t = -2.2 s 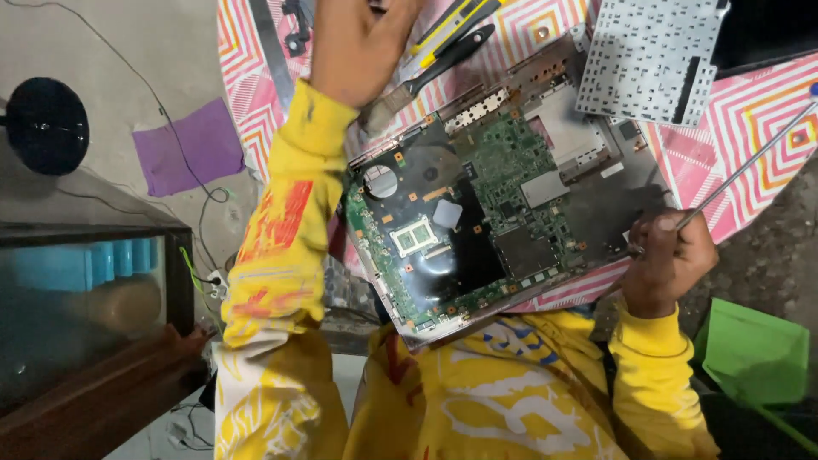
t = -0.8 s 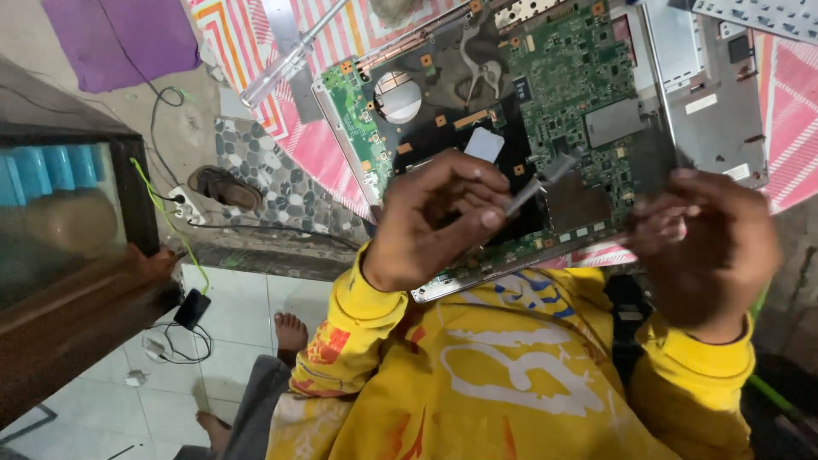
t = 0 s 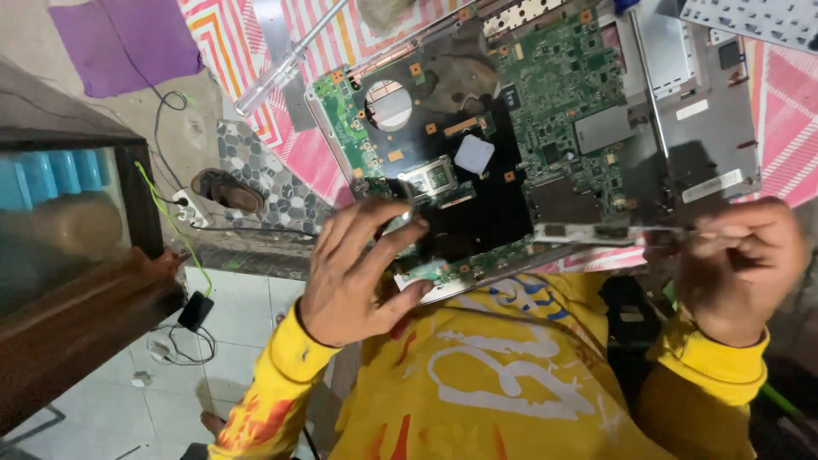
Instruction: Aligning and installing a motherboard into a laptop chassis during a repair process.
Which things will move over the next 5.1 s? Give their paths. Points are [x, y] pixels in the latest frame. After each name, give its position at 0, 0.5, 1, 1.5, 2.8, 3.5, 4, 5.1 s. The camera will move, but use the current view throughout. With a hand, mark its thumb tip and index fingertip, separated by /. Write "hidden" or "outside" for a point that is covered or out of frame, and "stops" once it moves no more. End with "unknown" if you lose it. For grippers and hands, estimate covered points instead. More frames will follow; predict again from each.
green laptop motherboard: [483, 147] [483, 147] [480, 152] [492, 164] [570, 150] [560, 104] [535, 110] [477, 137]
metal port bracket strip: [607, 234] [723, 218] [585, 241] [588, 232] outside outside outside [309, 145]
left hand: [430, 279]/[421, 234] [422, 311]/[411, 237] [391, 277]/[369, 249] [373, 252]/[366, 255] [284, 252]/[278, 198] [172, 289]/[105, 127] [215, 219]/[220, 148] [231, 192]/[216, 149]
right hand: [689, 230]/[708, 230] [792, 225]/[797, 223] [663, 225]/[670, 232] [662, 216]/[670, 208] outside outside outside [489, 190]/[497, 150]

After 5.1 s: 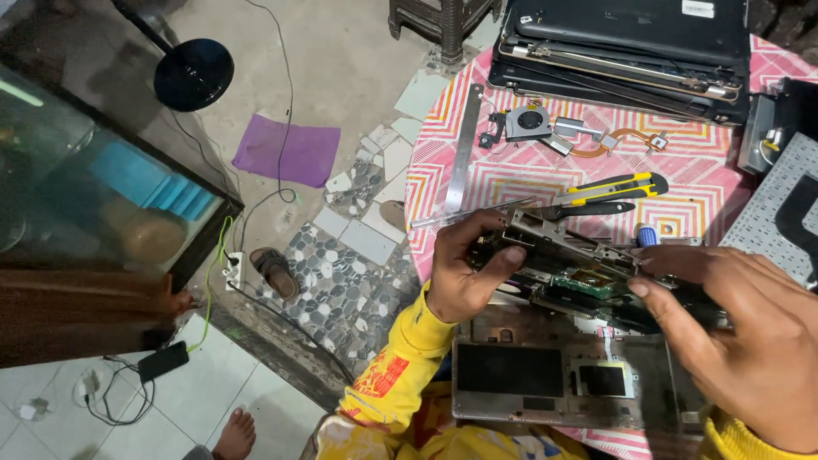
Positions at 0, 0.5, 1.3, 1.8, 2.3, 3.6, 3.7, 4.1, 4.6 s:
green laptop motherboard: [594, 287] [590, 288] [588, 285] [610, 288] [618, 291] [621, 293] [620, 293] [615, 294] [612, 293]
right hand: [648, 280]/[653, 270] [644, 286]/[639, 274] [651, 286]/[666, 262] [649, 289]/[670, 251] [663, 289]/[683, 265] [666, 281]/[677, 271] [667, 280]/[677, 273] [658, 285]/[675, 269] [658, 282]/[670, 260]

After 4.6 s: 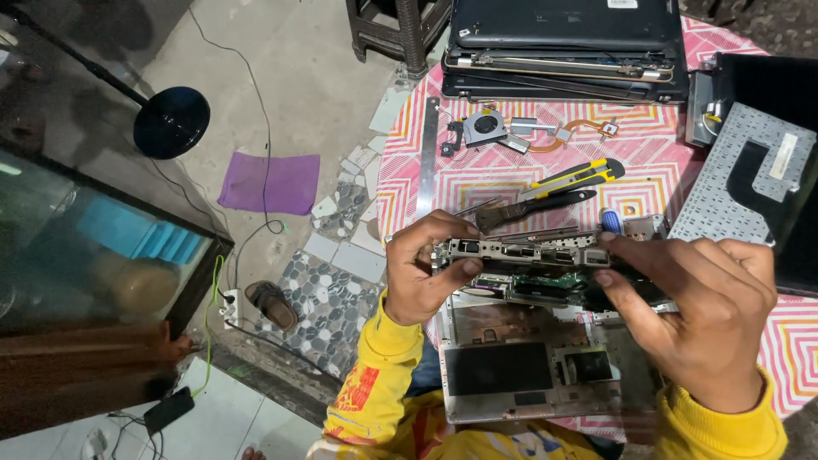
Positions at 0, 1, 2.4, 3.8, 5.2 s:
green laptop motherboard: [560, 281] [552, 284] [532, 217] [591, 301] [588, 294]
metal port bracket strip: [528, 253] [526, 253] [694, 278] [650, 348] [638, 382]
left hand: [480, 258]/[471, 238] [484, 245]/[473, 242] [455, 272]/[437, 248] [609, 419]/[605, 389] [614, 402]/[611, 380]
right hand: [603, 264]/[611, 242] [576, 273]/[581, 245] [744, 312]/[727, 306] [667, 380]/[657, 370] [631, 426]/[636, 411]

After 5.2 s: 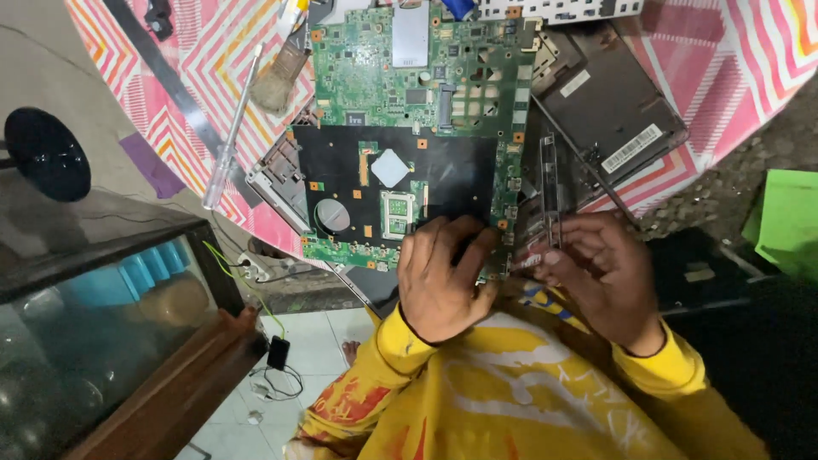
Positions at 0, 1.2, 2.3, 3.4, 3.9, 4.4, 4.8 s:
green laptop motherboard: [415, 143] [413, 145] [409, 146] [411, 148] [408, 147] [398, 146] [401, 144]
metal port bracket strip: [551, 192] [529, 206] [523, 216] [512, 223] stops
left hand: [497, 271]/[493, 238] [483, 254]/[492, 224] [489, 258]/[489, 229] [485, 255]/[490, 229] [479, 249]/[488, 227] [453, 286]/[444, 240] [444, 286]/[458, 222]
right hand: [552, 255]/[560, 227] [511, 263]/[527, 240] [498, 265]/[516, 260] [487, 267]/[508, 265] [501, 253]/[517, 248] [510, 244]/[524, 239] [507, 243]/[520, 237]

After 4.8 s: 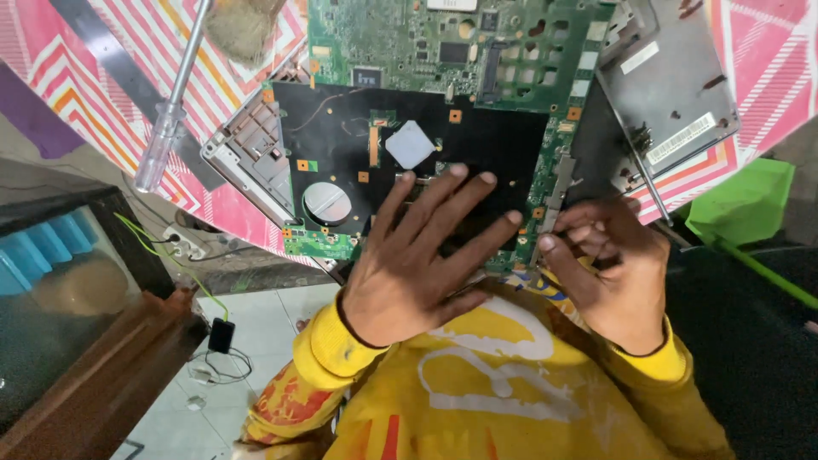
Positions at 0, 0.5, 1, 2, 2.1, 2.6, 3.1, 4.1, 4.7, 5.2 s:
green laptop motherboard: [437, 112] [445, 109] [442, 113] [426, 126] [428, 130] [414, 142] [384, 121] [245, 132] [291, 51] [294, 51]
metal port bracket strip: [553, 211] [555, 209] [553, 206] [556, 211] [558, 214] [556, 222] [550, 224] [392, 339] [418, 426] [412, 372]
left hand: [498, 295]/[512, 217] [537, 295]/[547, 192] [381, 233]/[328, 194] [286, 174]/[266, 165] [290, 171]/[278, 162] [259, 185]/[272, 161] [230, 176]/[239, 149] [166, 60]/[194, 64] [187, 64]/[206, 26] [194, 69]/[209, 29]
right hand: [546, 235]/[563, 229] [554, 228]/[572, 209] [543, 205]/[579, 187] [577, 186]/[579, 164] [578, 187]/[578, 156] [570, 198]/[567, 161] [554, 195]/[552, 192] [363, 306]/[421, 302] [359, 410]/[471, 399] [360, 348]/[431, 330]

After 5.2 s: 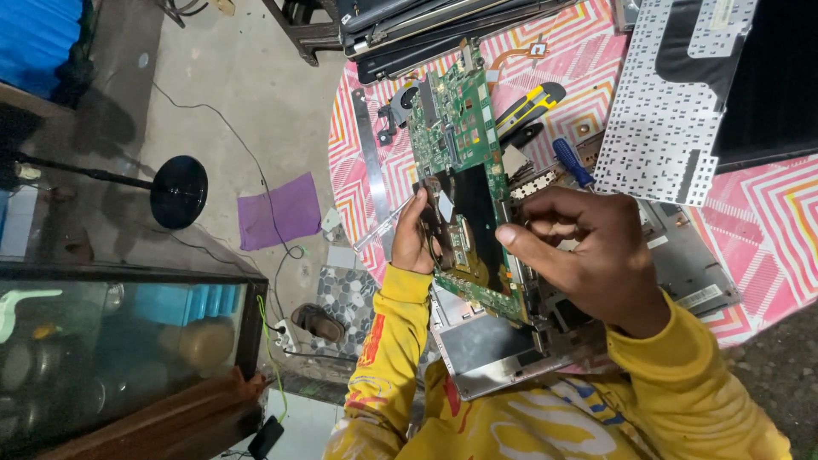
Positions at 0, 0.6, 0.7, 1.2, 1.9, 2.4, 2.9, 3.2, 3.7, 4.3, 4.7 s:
green laptop motherboard: [469, 194] [478, 190] [480, 190] [487, 191] [461, 214] [456, 202] [459, 202] [457, 202] [469, 196] [490, 193] [510, 190]
metal port bracket strip: [514, 249] [529, 243] [534, 243] [556, 245] [525, 310] [516, 307] [511, 301] [507, 301] [554, 289] [565, 269] [603, 258]
left hand: [425, 193]/[435, 182] [428, 191]/[437, 191] [429, 191]/[437, 195] [431, 192]/[434, 195] [414, 197]/[434, 205] [431, 190]/[446, 190] [434, 188]/[444, 199] [432, 188]/[448, 194] [429, 182]/[447, 190] [443, 180]/[456, 184] [453, 178]/[456, 185]
right hand: [502, 231]/[523, 235] [522, 220]/[533, 215] [529, 220]/[538, 215] [549, 220]/[558, 220] [505, 283]/[517, 272] [493, 298]/[510, 283] [494, 289]/[503, 275] [490, 288]/[505, 275] [561, 267]/[584, 233] [540, 252]/[557, 227] [585, 232]/[593, 225]

